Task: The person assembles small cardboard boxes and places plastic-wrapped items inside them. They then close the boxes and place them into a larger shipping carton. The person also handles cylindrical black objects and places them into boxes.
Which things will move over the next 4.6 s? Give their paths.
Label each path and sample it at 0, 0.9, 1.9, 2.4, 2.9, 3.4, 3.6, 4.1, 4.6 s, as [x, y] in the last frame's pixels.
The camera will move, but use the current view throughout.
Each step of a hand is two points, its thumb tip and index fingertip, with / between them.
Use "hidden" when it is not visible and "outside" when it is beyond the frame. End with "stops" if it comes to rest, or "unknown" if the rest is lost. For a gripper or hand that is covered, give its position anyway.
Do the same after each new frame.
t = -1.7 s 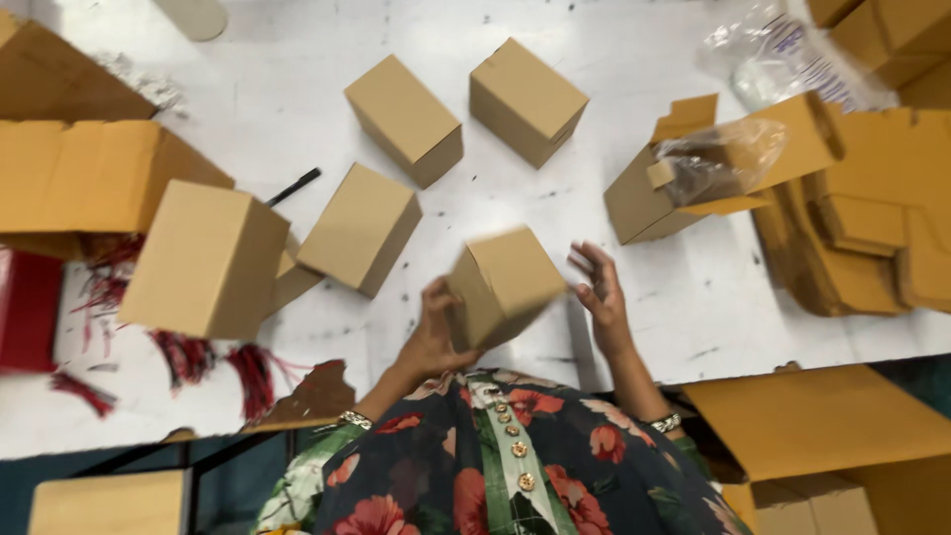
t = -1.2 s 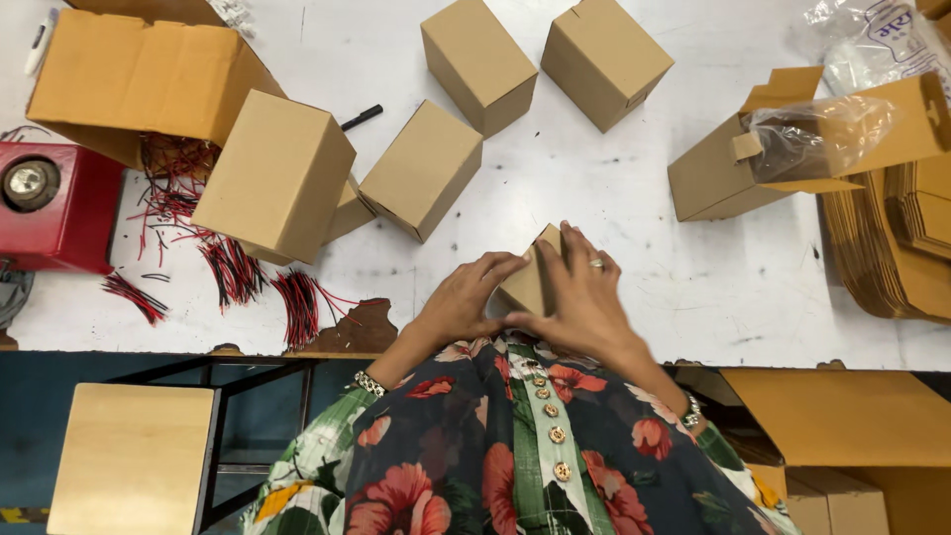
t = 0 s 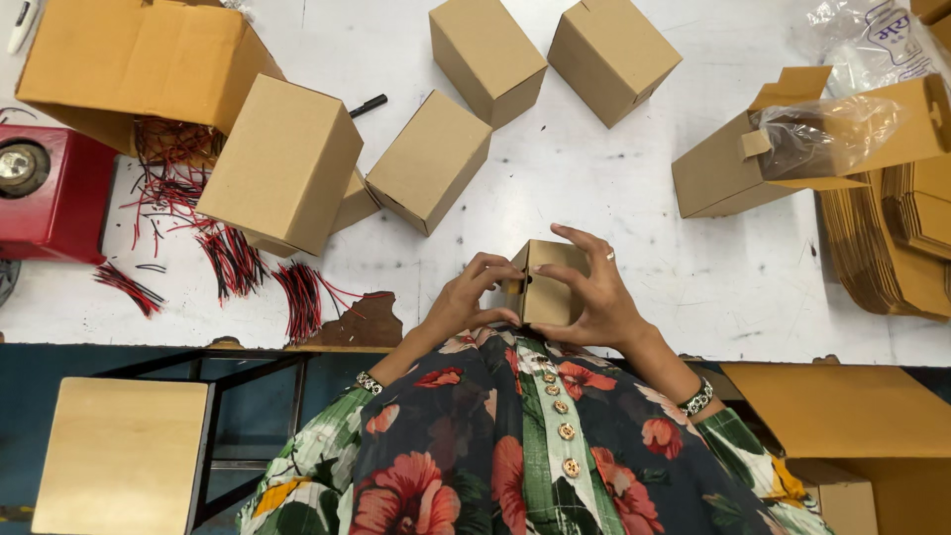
small cardboard box with tuck lid: [550, 282] [570, 242] [550, 235] [522, 285] [555, 288] [539, 293] [542, 294] [536, 279] [511, 260]
left hand: [517, 321]/[517, 276] [524, 300]/[519, 289] [522, 284]/[510, 230] [507, 329]/[517, 228] [514, 338]/[523, 239] [494, 335]/[514, 252] [516, 301]/[519, 238] [507, 286]/[510, 232] [448, 257]/[453, 236]
right hand: [534, 324]/[537, 266] [583, 282]/[582, 277] [558, 271]/[564, 207] [530, 330]/[532, 260] [614, 206]/[600, 203] [600, 244]/[617, 226] [589, 277]/[618, 233] [525, 318]/[563, 246] [582, 269]/[583, 226]

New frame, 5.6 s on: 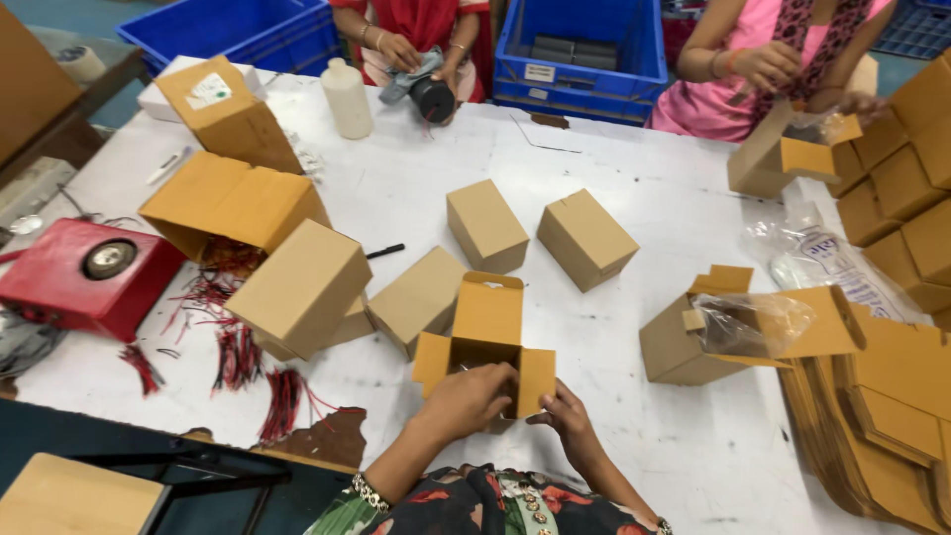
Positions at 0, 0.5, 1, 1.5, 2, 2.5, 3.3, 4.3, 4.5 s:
small cardboard box with tuck lid: [484, 374] [482, 359] [492, 358] [494, 355] [499, 354] [494, 350] stops
left hand: [506, 400]/[506, 386] [506, 389]/[500, 378] [485, 402]/[490, 390] [489, 383]/[493, 375] [497, 376]/[500, 369] [488, 379]/[490, 374] [485, 381]/[497, 363] [495, 370]/[500, 356] [495, 370]/[501, 356]
right hand: [547, 397]/[530, 382] [515, 423]/[531, 384] [486, 431]/[499, 398] [491, 430]/[504, 400] [494, 426]/[511, 394] [497, 421]/[507, 396] stops

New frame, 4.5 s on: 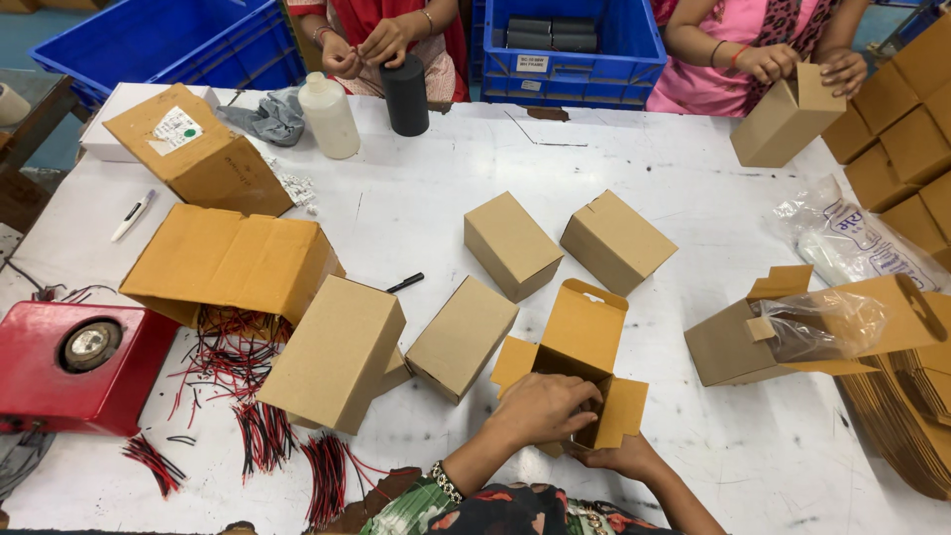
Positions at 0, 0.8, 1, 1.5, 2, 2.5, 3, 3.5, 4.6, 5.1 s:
right hand: [576, 455]/[576, 427] [578, 452]/[576, 417] stops

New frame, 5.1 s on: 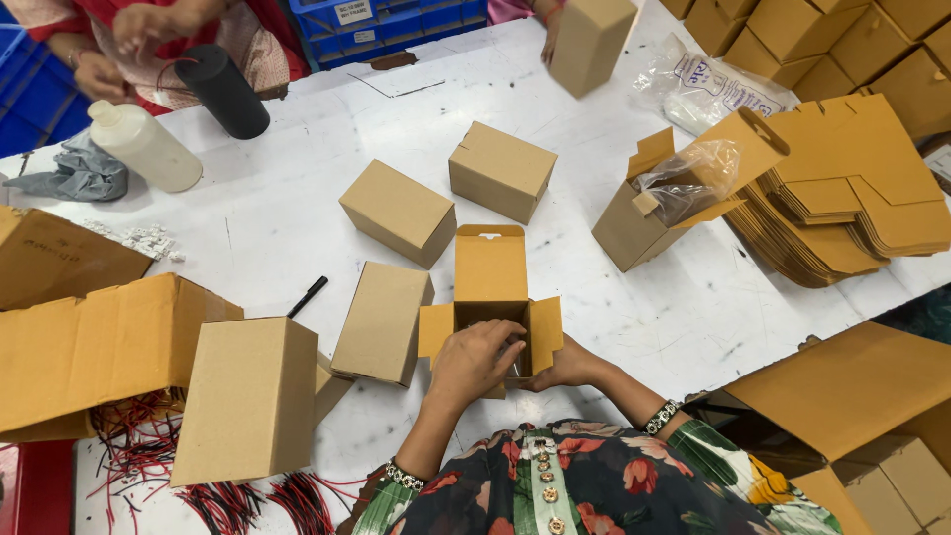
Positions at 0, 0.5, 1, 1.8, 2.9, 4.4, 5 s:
small cardboard box with tuck lid: [490, 334] [474, 326] [466, 330] [459, 324] [394, 301] [429, 328] [433, 312]
small closed cardboard box: [590, 45] [590, 45] [590, 45] [912, 273] outside hidden hidden
left hand: [521, 345]/[517, 333] [508, 337]/[507, 324] [506, 341]/[501, 329] [509, 327]/[501, 314] [432, 316]/[424, 302] [480, 338]/[465, 331] [482, 326]/[472, 320]
right hand: [529, 388]/[519, 343] [569, 328]/[560, 272] [579, 182]/[596, 109] [697, 349]/[745, 289] [906, 455]/outside [813, 407]/[839, 378] [907, 396]/[911, 389]

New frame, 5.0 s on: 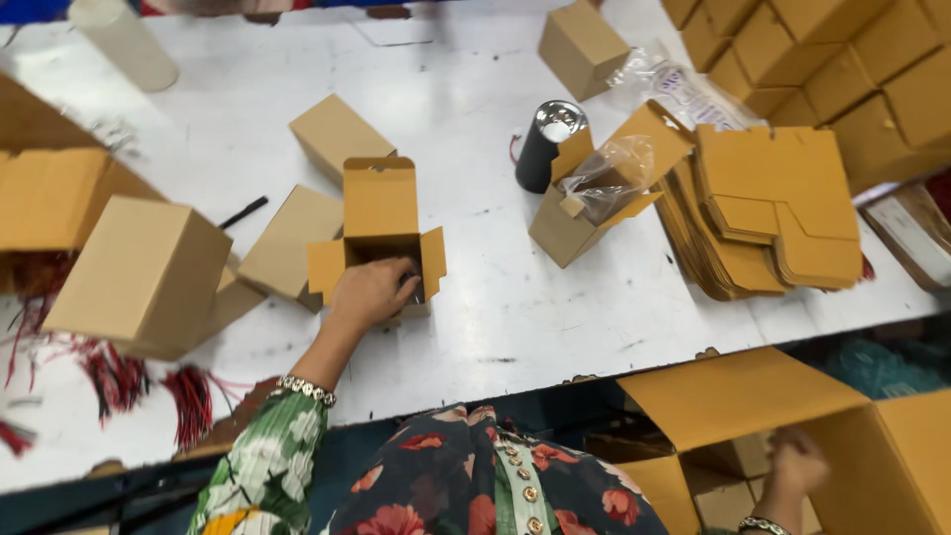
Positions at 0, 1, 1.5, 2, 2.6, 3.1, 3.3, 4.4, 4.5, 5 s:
small cardboard box with tuck lid: [382, 265] [374, 243] stops
small cardboard box with protruding plastic liner: [576, 215] [570, 232] [468, 278] [504, 286] [478, 282] [479, 293] stops
black cylindrical light fixture: [547, 146] [547, 146] [547, 146] [559, 152] [652, 151] [475, 251] [469, 280] [480, 273] stops
clear plastic bag: [609, 177] [586, 194] [466, 260] [495, 267] [458, 271] [445, 287] [437, 283] [461, 278] [461, 274] [474, 257]
left hand: [417, 279]/[410, 273] [388, 228]/[387, 225] [476, 296]/[478, 260] [486, 296]/[481, 248] [443, 253]/[434, 248] [427, 240]/[425, 244] [424, 242]/[423, 248] [425, 250]/[420, 251] [423, 250]/[420, 252] [519, 263]/[520, 242]
right hand: [806, 426]/[810, 421] [581, 248]/[594, 231] [602, 244]/[607, 225] [528, 188]/[580, 163] [641, 194]/[646, 156] [513, 298]/[494, 203] [515, 312]/[468, 240] [449, 269]/[428, 223] [468, 239]/[464, 201] [531, 279]/[540, 251]

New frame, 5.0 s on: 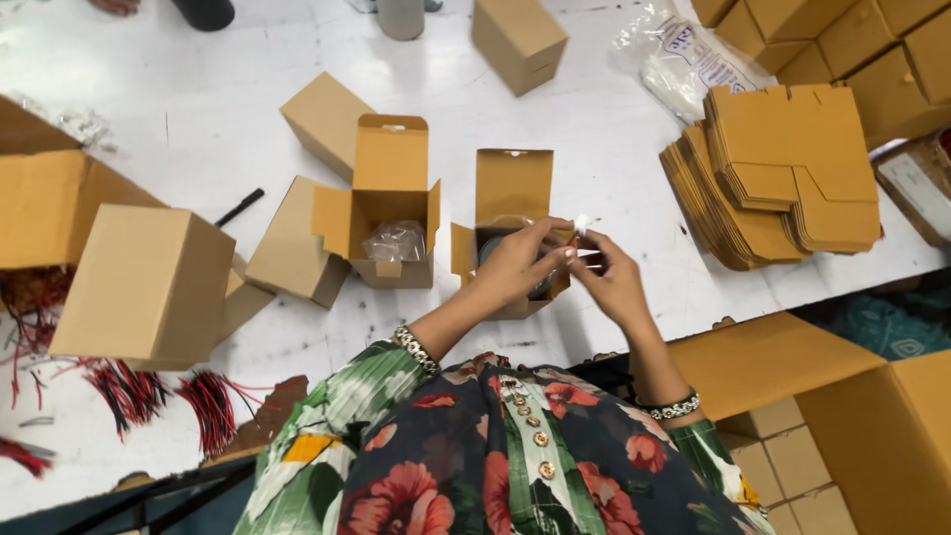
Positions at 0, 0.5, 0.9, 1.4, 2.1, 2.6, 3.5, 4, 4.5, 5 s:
left hand: [569, 251]/[566, 229] [542, 270]/[541, 263] [555, 289]/[548, 284] [551, 295]/[550, 288] [452, 248]/[453, 230] [539, 319]/[533, 276] [513, 329]/[496, 292] [499, 321]/[506, 304] stops
right hand: [572, 264]/[577, 235] [569, 290]/[569, 277] [575, 281]/[577, 272] [600, 241]/[591, 238] [541, 250]/[539, 235] [533, 254]/[543, 224] [540, 302]/[535, 283] [536, 319]/[528, 295] [529, 323]/[524, 314] [532, 320]/[535, 297]

